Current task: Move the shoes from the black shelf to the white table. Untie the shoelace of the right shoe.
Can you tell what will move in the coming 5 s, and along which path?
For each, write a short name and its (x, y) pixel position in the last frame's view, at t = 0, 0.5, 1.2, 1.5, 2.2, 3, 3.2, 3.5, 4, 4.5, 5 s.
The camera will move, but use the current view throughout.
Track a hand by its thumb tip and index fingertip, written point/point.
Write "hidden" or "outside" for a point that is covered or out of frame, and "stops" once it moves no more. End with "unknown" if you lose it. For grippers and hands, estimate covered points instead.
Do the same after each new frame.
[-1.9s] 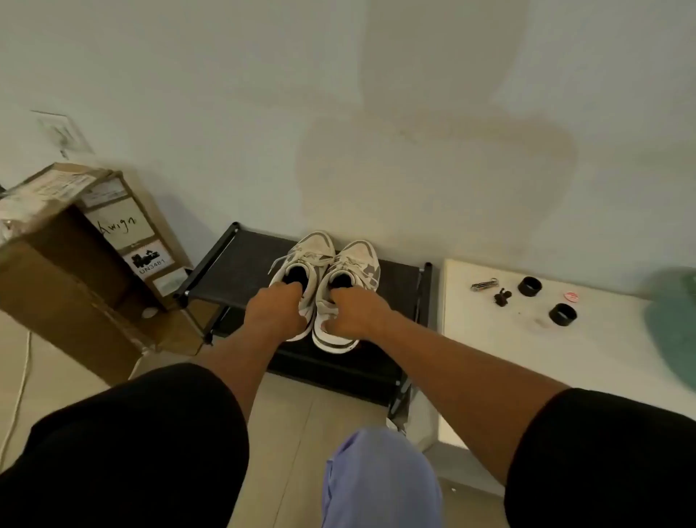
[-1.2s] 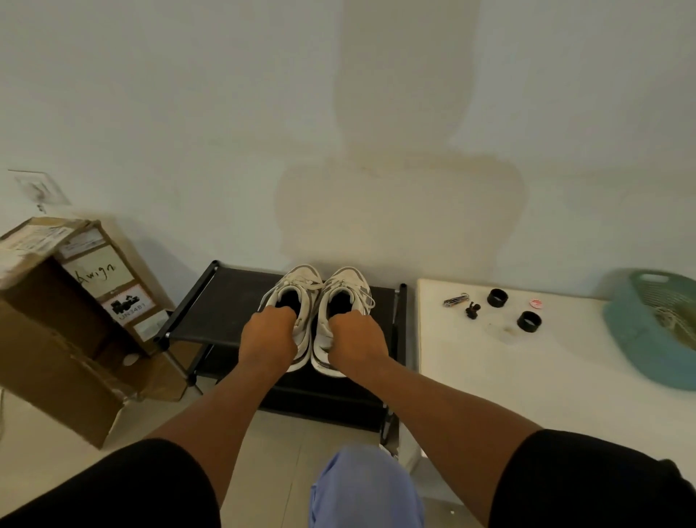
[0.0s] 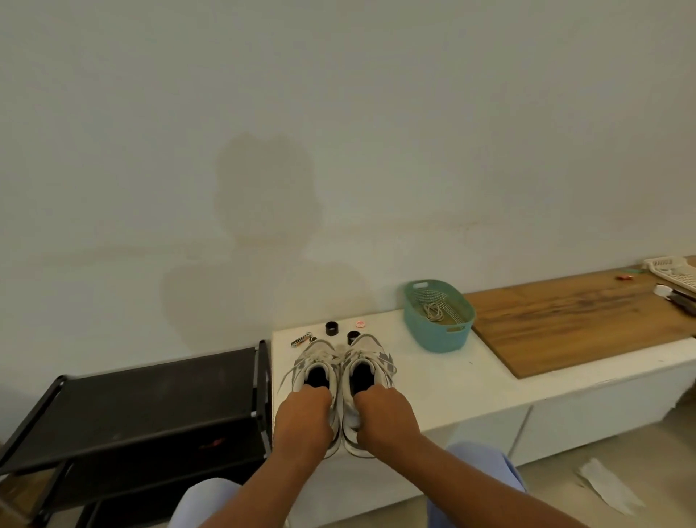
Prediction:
white shoelace: (368, 357) (366, 366) (360, 362) (360, 361) (357, 363) (361, 350) (356, 344) (355, 355) stops
left hand: (323, 410)/(328, 412) (327, 419)/(334, 421) (348, 363)/(337, 375) (351, 360)/(356, 356) (348, 350)/(351, 348) (360, 351)/(360, 349) (347, 336)/(349, 339) (342, 348)/(332, 346) (362, 361)/(358, 363) (358, 360)/(357, 361) (359, 361)/(353, 358)
right hand: (359, 421)/(364, 419) (367, 431)/(367, 425) (354, 385)/(364, 389) (373, 357)/(366, 353) (364, 369)/(361, 363) (360, 322)/(358, 323) (362, 335)/(358, 332) (369, 361)/(364, 360) (368, 367)/(367, 369) (366, 369)/(365, 366) (363, 363)/(369, 364)

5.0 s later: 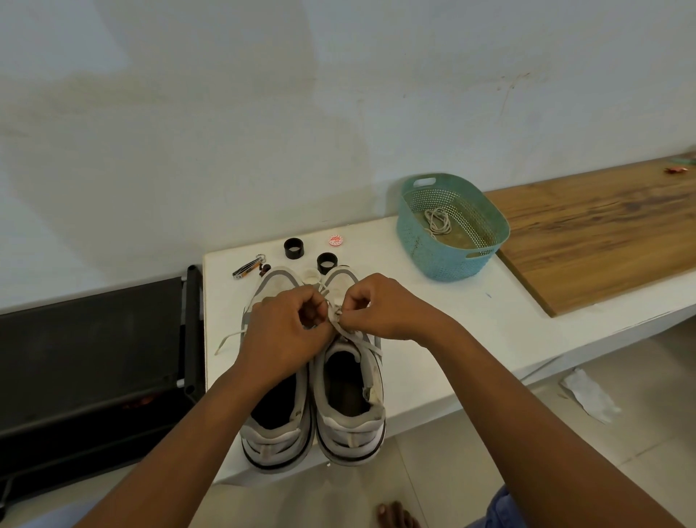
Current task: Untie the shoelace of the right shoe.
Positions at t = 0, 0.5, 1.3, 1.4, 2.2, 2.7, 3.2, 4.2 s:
white shoelace: (336, 319) (343, 311) (354, 325) (352, 324) (348, 331) (341, 322) (344, 321) (346, 327)
left hand: (337, 322)/(326, 317) (322, 309)/(318, 278) (335, 325)/(341, 314) (331, 317)/(330, 318) (349, 338)/(344, 325) (314, 310)/(311, 308) (319, 305)/(317, 306) (350, 331)/(342, 321)
right hand: (343, 322)/(353, 325) (361, 243)/(361, 251) (379, 275)/(376, 277) (373, 288)/(372, 292) (362, 342)/(370, 343) (371, 342)/(376, 342) stops

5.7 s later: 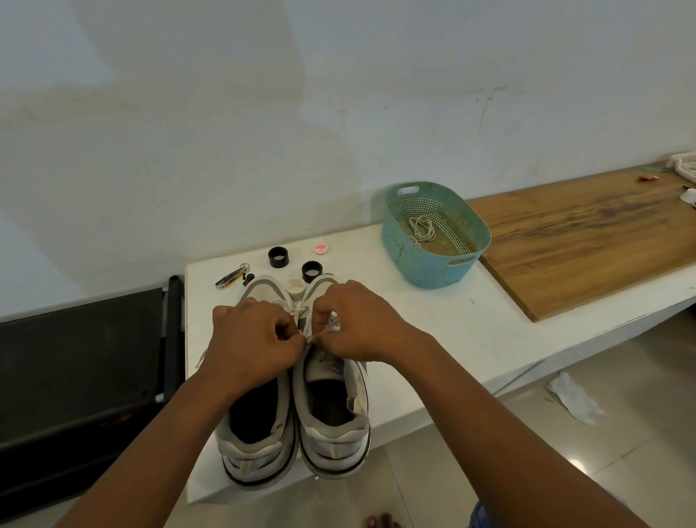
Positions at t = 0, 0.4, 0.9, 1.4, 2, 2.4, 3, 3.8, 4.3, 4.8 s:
white shoelace: (310, 330) (315, 327) (325, 320) (326, 319) (323, 332) (333, 329) (333, 333) (330, 327) (333, 330) (334, 335)
left hand: (301, 330)/(295, 343) (300, 330)/(295, 346) (301, 329)/(294, 344) (299, 329)/(292, 342) (302, 328)/(294, 345) (307, 329)/(297, 339) (332, 334)/(327, 325) (312, 317)/(308, 317) (327, 334)/(320, 330) (333, 345)/(329, 335)
right hand: (314, 339)/(316, 333) (328, 318)/(329, 300) (345, 306)/(340, 292) (344, 285)/(352, 286) (313, 347)/(316, 335) (381, 280)/(384, 280) (333, 346)/(350, 343) (358, 343)/(360, 341) stops

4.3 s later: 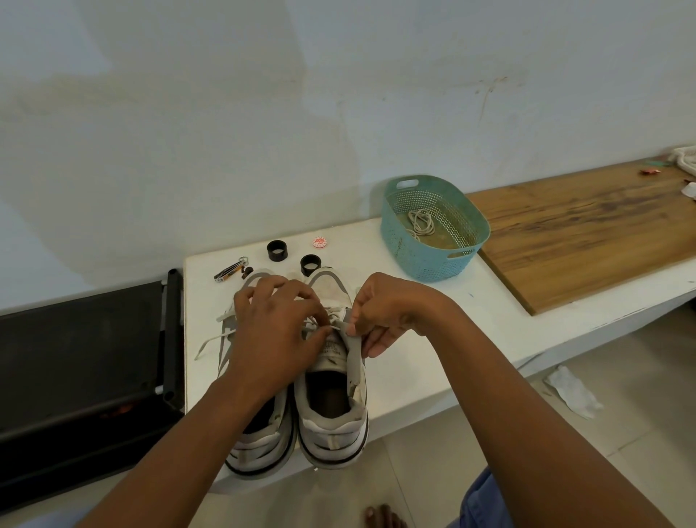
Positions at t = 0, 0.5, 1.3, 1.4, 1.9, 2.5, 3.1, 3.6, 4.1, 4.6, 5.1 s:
white shoelace: (332, 322) (332, 327) (332, 319) (323, 315) (328, 322) (314, 317) (308, 321) (317, 317) (317, 313) (308, 325) (308, 322)
left hand: (325, 326)/(319, 323) (332, 338)/(328, 327) (320, 317)/(318, 316) (293, 297)/(293, 300) (327, 326)/(321, 322) (258, 299)/(248, 288) (302, 317)/(292, 332) (294, 318)/(291, 332) stops
right hand: (357, 335)/(357, 334) (361, 335)/(357, 336) (365, 336)/(358, 338) (365, 335)/(359, 337) (363, 335)/(358, 337) (353, 332)/(355, 332) (316, 331)/(319, 323) (330, 325)/(324, 313) (330, 291)/(331, 296) (309, 325)/(316, 324) (302, 325)/(314, 318)

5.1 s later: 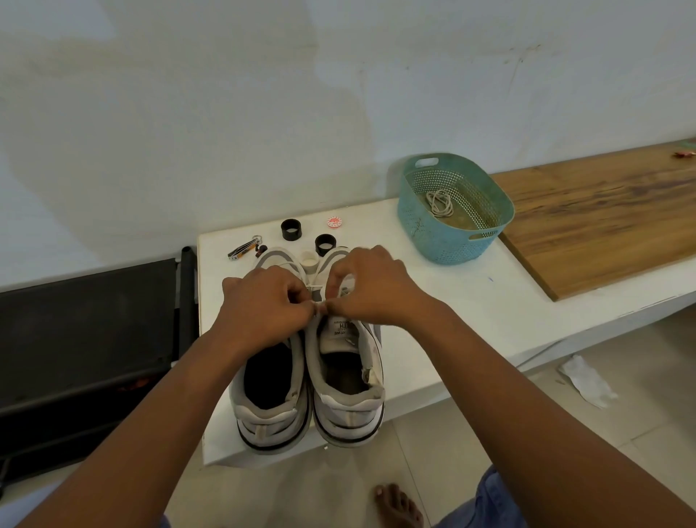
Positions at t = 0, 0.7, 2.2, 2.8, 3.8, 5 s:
white shoelace: (325, 300) (327, 299) (343, 297) (340, 296) (346, 290) (339, 290)
left hand: (311, 295)/(307, 307) (312, 298)/(307, 308) (310, 301)/(308, 311) (339, 300)/(344, 290) (331, 278)/(332, 279) (303, 273)/(305, 264)
right hand: (319, 303)/(331, 297) (337, 294)/(340, 294) (366, 270)/(363, 267) (342, 304)/(365, 304) (389, 314)/(370, 301) (380, 312)/(373, 309)

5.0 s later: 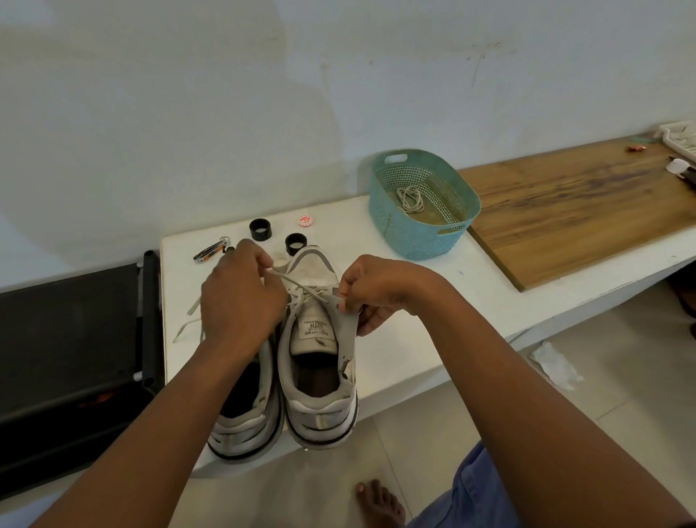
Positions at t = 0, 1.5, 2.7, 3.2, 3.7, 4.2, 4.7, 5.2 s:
white shoelace: (309, 290) (313, 294) (298, 293) (299, 294) (303, 289) (293, 294) (293, 294) (300, 295)
left hand: (270, 274)/(272, 265) (320, 302)/(315, 287) (247, 279)/(243, 270) (289, 298)/(282, 308) (289, 296)/(284, 296) (296, 294)/(287, 297) (286, 295)/(286, 296) (288, 295)/(287, 296)
right hand: (352, 310)/(344, 307) (353, 312)/(346, 309) (347, 311)/(351, 308) (310, 302)/(309, 288) (336, 279)/(334, 275) (295, 292)/(299, 291) (293, 296)/(300, 292) (291, 299)/(297, 288)

